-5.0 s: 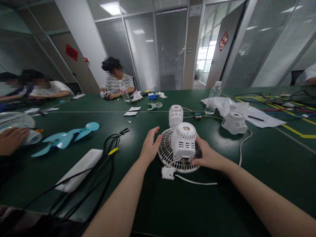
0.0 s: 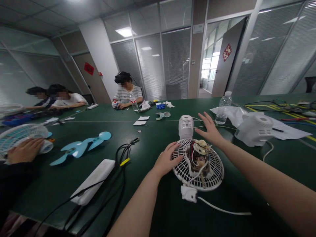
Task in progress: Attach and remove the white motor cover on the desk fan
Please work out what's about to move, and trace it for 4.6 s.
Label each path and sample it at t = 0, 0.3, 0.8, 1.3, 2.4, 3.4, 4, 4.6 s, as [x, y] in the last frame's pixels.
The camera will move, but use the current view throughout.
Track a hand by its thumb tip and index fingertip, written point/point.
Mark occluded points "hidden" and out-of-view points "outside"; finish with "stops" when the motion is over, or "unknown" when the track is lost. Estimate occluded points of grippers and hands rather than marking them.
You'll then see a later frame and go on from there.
white vented motor cover: [186, 125] [186, 125] [185, 125] [189, 125] [192, 123] [206, 151] [201, 153] [202, 153]
left hand: [182, 156]/[181, 144] [182, 156]/[180, 144] [182, 156]/[180, 144] [182, 156]/[180, 144] [182, 156]/[181, 144] [183, 156]/[181, 144] [197, 172]/[186, 142] [197, 173]/[189, 144]
right hand: [197, 129]/[198, 115] [189, 133]/[190, 118] [183, 129]/[184, 118] [189, 131]/[191, 118] [193, 125]/[197, 113] [208, 166]/[215, 139] [207, 173]/[212, 141] [210, 173]/[210, 139]

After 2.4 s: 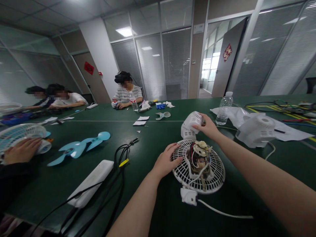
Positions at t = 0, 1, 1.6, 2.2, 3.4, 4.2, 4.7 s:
white vented motor cover: [193, 123] [207, 153] [202, 155] stops
left hand: [182, 158]/[181, 145] [183, 158]/[181, 145] [197, 175]/[187, 143] [197, 175]/[189, 145] stops
right hand: [193, 126]/[197, 114] [208, 168]/[216, 140] [208, 176]/[213, 143] [211, 175]/[211, 140] [214, 178]/[210, 142] [214, 175]/[212, 139] [214, 177]/[211, 140]

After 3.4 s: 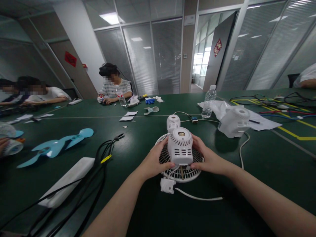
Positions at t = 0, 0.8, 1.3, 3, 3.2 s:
left hand: [174, 164]/[169, 137] [173, 162]/[170, 136] [174, 164]/[170, 138] [171, 166]/[171, 143] [158, 142]/[158, 136]

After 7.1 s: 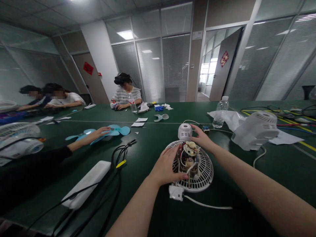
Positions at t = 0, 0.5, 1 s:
white vented motor cover: [185, 132] [191, 129] [215, 134]
right hand: [190, 138]/[189, 125] [191, 135]/[194, 122] [218, 149]/[232, 125]

